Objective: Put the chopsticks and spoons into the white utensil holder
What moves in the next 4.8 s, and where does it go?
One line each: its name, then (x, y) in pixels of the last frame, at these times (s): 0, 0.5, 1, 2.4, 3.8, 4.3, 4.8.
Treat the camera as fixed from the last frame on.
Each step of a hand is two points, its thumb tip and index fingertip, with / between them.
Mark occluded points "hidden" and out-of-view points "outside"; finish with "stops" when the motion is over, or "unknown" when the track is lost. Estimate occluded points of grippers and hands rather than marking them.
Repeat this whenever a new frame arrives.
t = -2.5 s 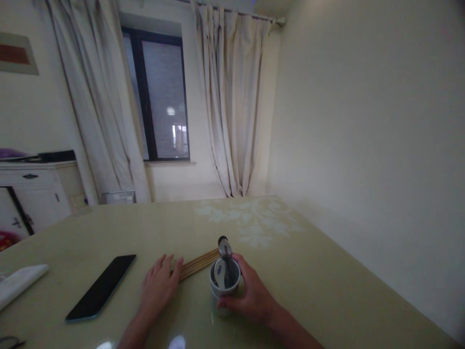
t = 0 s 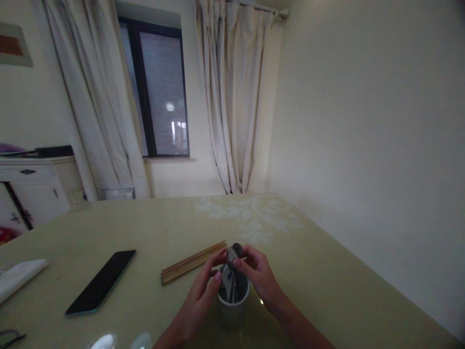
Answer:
small round steel spoon: (237, 265) (236, 265) (236, 266) (238, 265) (233, 254) (202, 242) (195, 250)
large steel spoon: (232, 269) (232, 269) (230, 270) (216, 287) (218, 279) stops
left hand: (220, 271)/(225, 252) (220, 273)/(224, 251) (221, 274)/(225, 252) (219, 273)/(228, 264) (205, 268)/(214, 257) (190, 251)/(197, 250) (180, 255)/(187, 252)
right hand: (234, 260)/(232, 258) (233, 261)/(232, 258) (233, 263)/(232, 258) (240, 253)/(237, 261) (241, 248)/(242, 247) (244, 250)/(239, 239) (225, 346)/(213, 284)

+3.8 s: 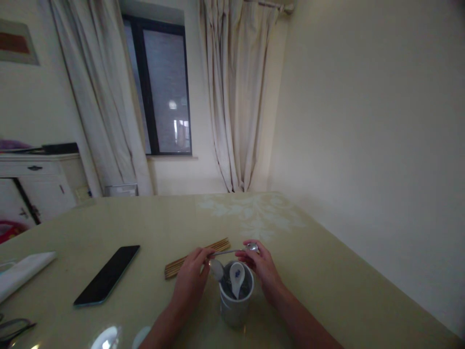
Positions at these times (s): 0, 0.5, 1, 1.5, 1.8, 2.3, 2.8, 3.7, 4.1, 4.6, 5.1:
small round steel spoon: (236, 250) (205, 238) (198, 246) (199, 246) (203, 249) stops
large steel spoon: (222, 276) (222, 276) (222, 276) (224, 271) (231, 271) (243, 231) (228, 241) (196, 246) stops
white ceramic spoon: (237, 278) (237, 278) (237, 278) (237, 278) (237, 278) (237, 278) (237, 278) (236, 278) (235, 277) (236, 279) (248, 246)
left hand: (208, 263)/(217, 253) (193, 246)/(199, 246) (184, 250)/(190, 248) (184, 250)/(190, 249) (194, 251)/(196, 252) (197, 253)/(200, 254) (214, 254)/(219, 246) (188, 248)/(189, 250) (186, 250)/(189, 253) (217, 253)/(232, 253) (214, 252)/(235, 261)
right hand: (244, 245)/(244, 244) (247, 246)/(242, 235) (228, 339)/(216, 279) (222, 337)/(216, 279) (236, 314)/(232, 259) (272, 237)/(261, 227) (252, 243)/(241, 236) (235, 262)/(236, 260) (236, 262)/(235, 261) (235, 263)/(237, 266) (261, 236)/(261, 238)

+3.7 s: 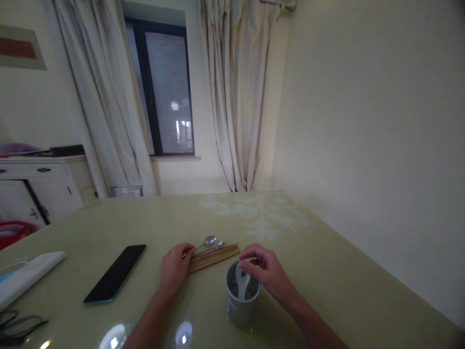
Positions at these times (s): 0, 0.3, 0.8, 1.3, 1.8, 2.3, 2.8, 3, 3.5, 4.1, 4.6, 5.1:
white utensil holder: (242, 296) (242, 296) (242, 296) (242, 296) (242, 296) (242, 296) (242, 296) (241, 299) (243, 280) (248, 263) (233, 260) (227, 256)
white ceramic spoon: (243, 279) (242, 279) (243, 281) (254, 248) (235, 260) (192, 247) (195, 247) (196, 247) (192, 251) stops
left hand: (192, 248)/(194, 251) (190, 250)/(193, 254) (222, 254)/(236, 254) (219, 253)/(240, 262) (228, 270)/(233, 267) (182, 250)/(189, 251) (189, 250)/(196, 246) (194, 254)/(200, 250) (191, 253)/(197, 250) (197, 251)/(204, 246) (235, 277)/(228, 253) (225, 272)/(218, 247)
right hand: (240, 264)/(240, 261) (241, 263)/(240, 262) (241, 264)/(242, 267) (265, 237)/(265, 239) (243, 250)/(247, 253) (247, 244)/(241, 248) (267, 311)/(236, 256) (254, 328)/(232, 269) (249, 301)/(237, 260) (249, 276)/(245, 246) (233, 276)/(234, 251) (243, 256)/(249, 257)

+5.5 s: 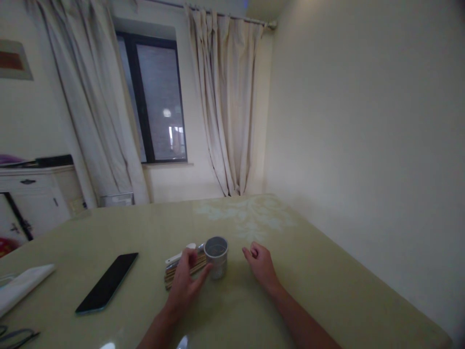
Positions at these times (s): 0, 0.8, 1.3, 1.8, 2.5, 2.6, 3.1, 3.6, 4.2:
white utensil holder: (216, 258) (216, 257) (235, 277) (242, 290) stops
wooden chopstick: hidden hidden hidden hidden (229, 256) (233, 252) (255, 245) (236, 256) (236, 256)
wooden chopstick: hidden hidden hidden hidden hidden hidden hidden (229, 256) (272, 229)
left hand: (208, 262)/(199, 259) (205, 260)/(201, 242) (234, 295)/(230, 259) (198, 267)/(199, 271) (221, 264)/(223, 268) (218, 261)/(221, 262) (196, 266)/(199, 269) (218, 262)/(221, 264) (193, 261)/(196, 261)
right hand: (245, 247)/(256, 256) (245, 243)/(256, 258) (248, 239)/(245, 251) (244, 241)/(243, 254) (232, 248)/(233, 261) (238, 241)/(235, 249) (263, 229)/(257, 229) (233, 250)/(233, 259) (282, 222)/(280, 226)

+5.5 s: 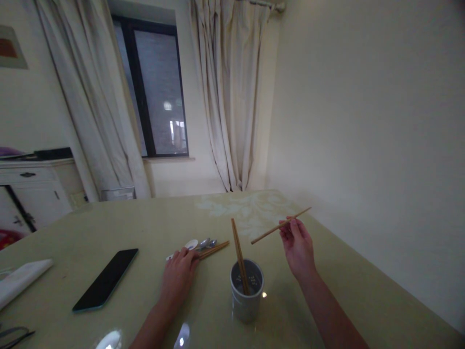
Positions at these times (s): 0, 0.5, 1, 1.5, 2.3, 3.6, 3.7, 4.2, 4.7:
wooden chopstick: hidden hidden (235, 253) (280, 223) hidden hidden hidden hidden hidden
wooden chopstick: hidden hidden hidden hidden hidden (265, 238) (256, 246) (246, 251) hidden
wooden chopstick: hidden hidden hidden hidden hidden (210, 261) (207, 258) (241, 257) (257, 232)
left hand: (194, 258)/(197, 258) (195, 261)/(196, 263) (225, 263)/(225, 268) (226, 264)/(227, 261) (196, 260)/(198, 261) (199, 262)/(204, 263) (197, 261)/(204, 261) (231, 266)/(237, 264) (206, 250)/(208, 250)
right hand: (290, 219)/(288, 220) (253, 238)/(247, 235) (237, 252)/(233, 257) (291, 218)/(288, 218) (242, 246)/(241, 253) (271, 227)/(266, 226) (262, 232)/(255, 235) (238, 249)/(235, 255) (262, 229)/(260, 229)

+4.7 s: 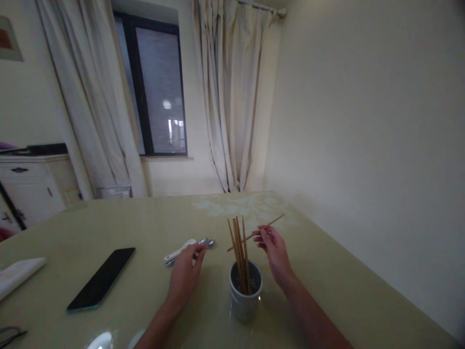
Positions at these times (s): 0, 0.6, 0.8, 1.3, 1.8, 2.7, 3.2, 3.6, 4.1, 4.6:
small round steel spoon: (202, 248) (206, 253) (212, 250) (219, 248) (236, 251) (256, 254) (254, 262) stops
large steel spoon: (191, 250) (191, 250) (191, 250) (191, 250) (191, 250) (197, 251) (222, 258) (225, 254) (280, 228) (251, 257)
white ceramic spoon: (182, 249) (182, 249) (182, 249) (182, 249) (182, 249) (182, 249) (182, 249) (182, 249) (182, 249) (191, 243)
wooden chopstick: (256, 233) (250, 247) (248, 248) (250, 248) (241, 251) hidden hidden hidden hidden hidden
left hand: (204, 250)/(206, 250) (193, 258)/(195, 261) (200, 256)/(202, 261) (215, 257)/(216, 257) (229, 264)/(231, 261) (190, 256)/(193, 253) (221, 258)/(222, 262) (224, 258)/(226, 264) (178, 244)/(177, 238) (185, 249)/(189, 251)
right hand: (261, 229)/(258, 230) (254, 238)/(245, 232) (251, 238)/(244, 241) (250, 246)/(247, 247) (239, 248)/(235, 253) (259, 239)/(255, 235) (237, 250)/(234, 257) (238, 250)/(235, 252) (292, 221)/(293, 221) (259, 241)/(260, 233)

